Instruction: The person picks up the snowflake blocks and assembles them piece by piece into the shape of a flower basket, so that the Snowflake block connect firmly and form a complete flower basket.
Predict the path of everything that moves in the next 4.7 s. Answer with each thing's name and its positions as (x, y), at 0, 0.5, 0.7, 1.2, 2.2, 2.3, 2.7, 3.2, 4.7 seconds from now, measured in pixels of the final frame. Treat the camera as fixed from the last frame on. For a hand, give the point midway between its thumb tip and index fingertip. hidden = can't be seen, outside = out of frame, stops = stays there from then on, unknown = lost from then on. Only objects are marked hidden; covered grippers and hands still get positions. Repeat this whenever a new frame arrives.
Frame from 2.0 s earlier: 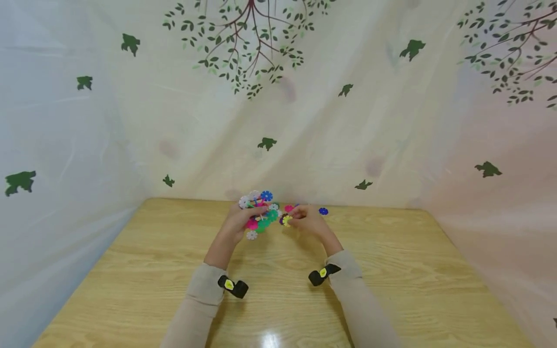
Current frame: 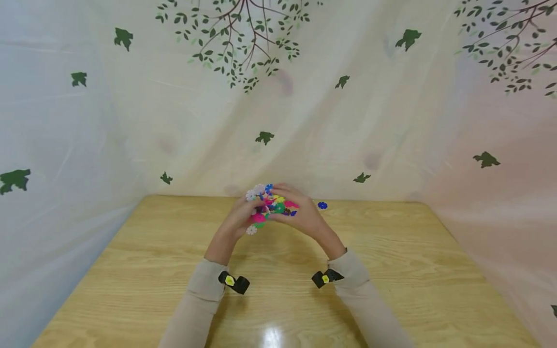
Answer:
multicolored snowflake block basket assembly: (265, 204) (271, 197) (274, 195) (271, 196) (270, 200) (267, 199) (259, 198) (259, 199) (265, 203)
white snowflake block: hidden hidden hidden hidden hidden hidden (301, 218) (299, 217) (281, 193)
left hand: (267, 198) (267, 191) (262, 185) (268, 190) (266, 192) (264, 191) (256, 190) (256, 191) (270, 197)
right hand: (271, 205) (271, 206) (275, 199) (279, 195) (287, 202) (291, 199) (297, 212) (304, 221) (283, 193)

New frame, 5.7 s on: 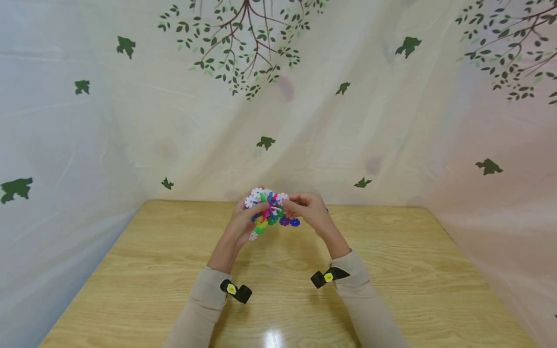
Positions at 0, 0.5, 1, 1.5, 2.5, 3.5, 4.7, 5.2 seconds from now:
white snowflake block: (282, 199) (279, 200) (280, 201) (280, 201) (291, 214) (292, 216) (277, 210) (279, 212)
dark blue snowflake block: (295, 222) (295, 222) (294, 222) (297, 222) (286, 201) (286, 204) (273, 198) (275, 199)
left hand: (266, 196) (263, 195) (262, 195) (263, 196) (276, 203) (279, 203) (261, 196) (263, 197)
right hand: (286, 201) (296, 215) (295, 222) (297, 223) (288, 198) (287, 203) (287, 220) (287, 223)

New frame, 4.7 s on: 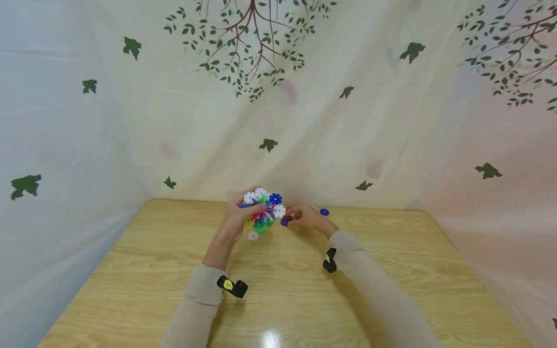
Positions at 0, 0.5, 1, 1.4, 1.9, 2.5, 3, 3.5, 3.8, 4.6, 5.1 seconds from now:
multicolored snowflake block basket assembly: (263, 208) (265, 210) (262, 209) (262, 211) (271, 216) (274, 216) (275, 216) (275, 217) (276, 213) (269, 206) (260, 203)
white snowflake block: (278, 211) (281, 213) (277, 212) (278, 214) (287, 223) (290, 226) (290, 223) (290, 225) (291, 219) (280, 219) (270, 215)
dark blue snowflake block: (275, 199) (277, 200) (273, 199) (275, 201) (286, 210) (290, 212) (289, 211) (289, 213) (290, 209) (285, 208) (277, 205)
purple snowflake block: (285, 222) (287, 223) (289, 225) (290, 225) (293, 197) (285, 201) (283, 200) (283, 202) (285, 196) (282, 195) (274, 195)
left hand: (264, 197) (265, 198) (262, 196) (263, 197) (274, 205) (278, 205) (277, 204) (278, 204) (274, 197) (271, 198) (261, 194)
right hand: (288, 221) (288, 224) (289, 226) (291, 224) (295, 195) (288, 198) (286, 199) (286, 202) (289, 197) (287, 195) (289, 211)

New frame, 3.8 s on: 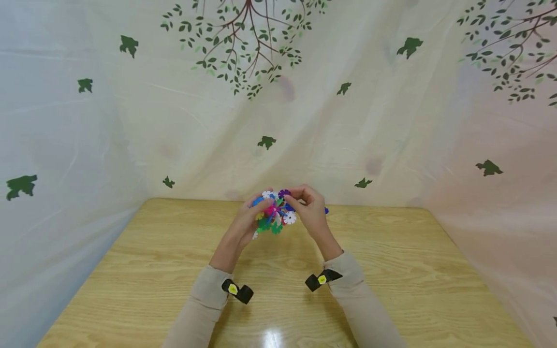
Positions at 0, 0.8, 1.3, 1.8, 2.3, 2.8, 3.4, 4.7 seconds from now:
multicolored snowflake block basket assembly: (274, 211) (268, 204) (259, 201) (259, 201) (258, 199) (262, 206) (270, 212) (273, 213)
yellow snowflake block: hidden (250, 202) (241, 198) (241, 198) (239, 197) (246, 200) (254, 204) (257, 206)
white snowflake block: (290, 217) (279, 217) (269, 213) (269, 213) (267, 211) (271, 219) (276, 226) (280, 228)
dark blue snowflake block: (289, 207) (284, 206) (275, 203) (275, 203) (273, 202) (279, 210) (284, 218) (287, 220)
purple snowflake block: (284, 194) (281, 193) (273, 193) (273, 192) (271, 191) (278, 198) (286, 208) (288, 211)
brown snowflake block: (287, 217) (287, 217) (287, 217) (286, 215) (288, 219) (288, 210) (284, 195) (280, 200)
left hand: (273, 195) (269, 196) (259, 192) (260, 191) (257, 190) (264, 195) (274, 203) (277, 205)
right hand: (287, 195) (285, 193) (288, 209) (286, 216) (289, 221) (289, 208) (288, 193) (282, 198)

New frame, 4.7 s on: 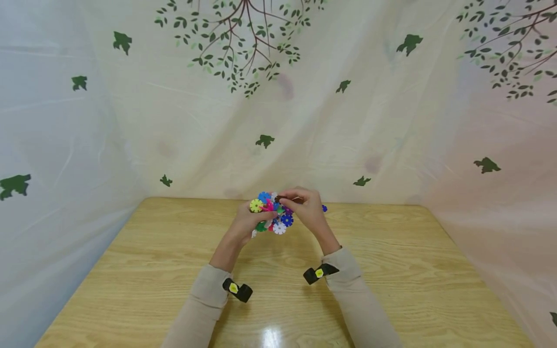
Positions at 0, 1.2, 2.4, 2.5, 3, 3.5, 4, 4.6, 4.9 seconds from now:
multicolored snowflake block basket assembly: (272, 213) (267, 201) (263, 201) (265, 203) (267, 206) (271, 211) stops
yellow snowflake block: (256, 206) (260, 184) (257, 185) (259, 185) (263, 189) (268, 194) (272, 197) stops
dark blue snowflake block: (286, 219) (276, 215) (271, 217) (272, 218) (274, 221) (276, 226) (278, 231) stops
purple snowflake block: (287, 211) (284, 206) (279, 209) (281, 210) (283, 214) (285, 221) (288, 225) stops
brown snowflake block: (279, 200) (282, 193) (280, 196) (281, 198) (284, 203) (289, 209) (292, 215) stops
dark blue snowflake block: (325, 208) (325, 208) (321, 208) (321, 208) (321, 215) (299, 203) (290, 202) (285, 201) (285, 201)
left hand: (276, 205) (269, 200) (265, 201) (265, 202) (269, 205) (273, 212) (273, 207) stops
right hand: (281, 198) (284, 191) (321, 207) (321, 209) (320, 217) (302, 201) (292, 199) (288, 200) (287, 201)

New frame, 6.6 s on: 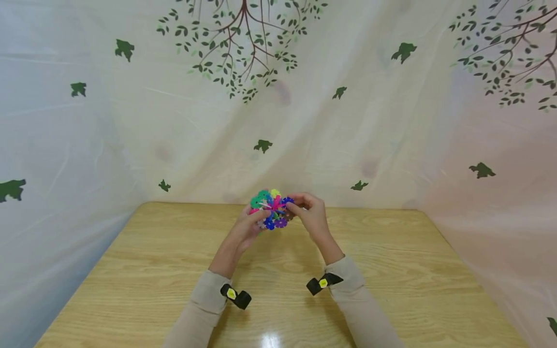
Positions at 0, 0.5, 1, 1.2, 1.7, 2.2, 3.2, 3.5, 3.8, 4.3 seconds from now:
multicolored snowflake block basket assembly: (272, 209) (266, 209) (261, 206) (263, 207) (267, 210) (271, 213) (275, 214) (276, 215) (276, 215) (275, 209)
yellow snowflake block: (276, 193) (268, 193) (264, 191) (266, 192) (271, 195) (275, 199) (278, 199) (279, 200) (280, 199) (282, 194)
dark blue snowflake block: (270, 223) (262, 220) (258, 219) (259, 220) (262, 223) (265, 227) (269, 228) (272, 230) (271, 231) (269, 223)
purple snowflake block: (281, 222) (273, 220) (269, 219) (271, 221) (273, 224) (277, 228) (281, 229) (283, 230) (282, 230) (281, 224)
brown snowflake block: (289, 216) (280, 214) (276, 213) (278, 214) (281, 218) (285, 222) (289, 224) (292, 224) (291, 225) (290, 220)
dark blue snowflake block: (287, 202) (280, 202) (276, 200) (277, 202) (281, 206) (285, 211) (289, 212) (291, 213) (291, 214) (292, 209)
pale white snowflake block: (306, 209) (306, 209) (306, 209) (305, 209) (307, 215) (298, 206) (287, 202) (286, 202) (286, 203) (290, 197)
left hand: (269, 203) (261, 202) (256, 200) (258, 201) (262, 203) (266, 207) (271, 210) (273, 212) (274, 213) (271, 200)
right hand: (288, 200) (291, 194) (309, 207) (308, 208) (309, 217) (300, 205) (288, 200) (288, 200) (288, 202) (292, 196)

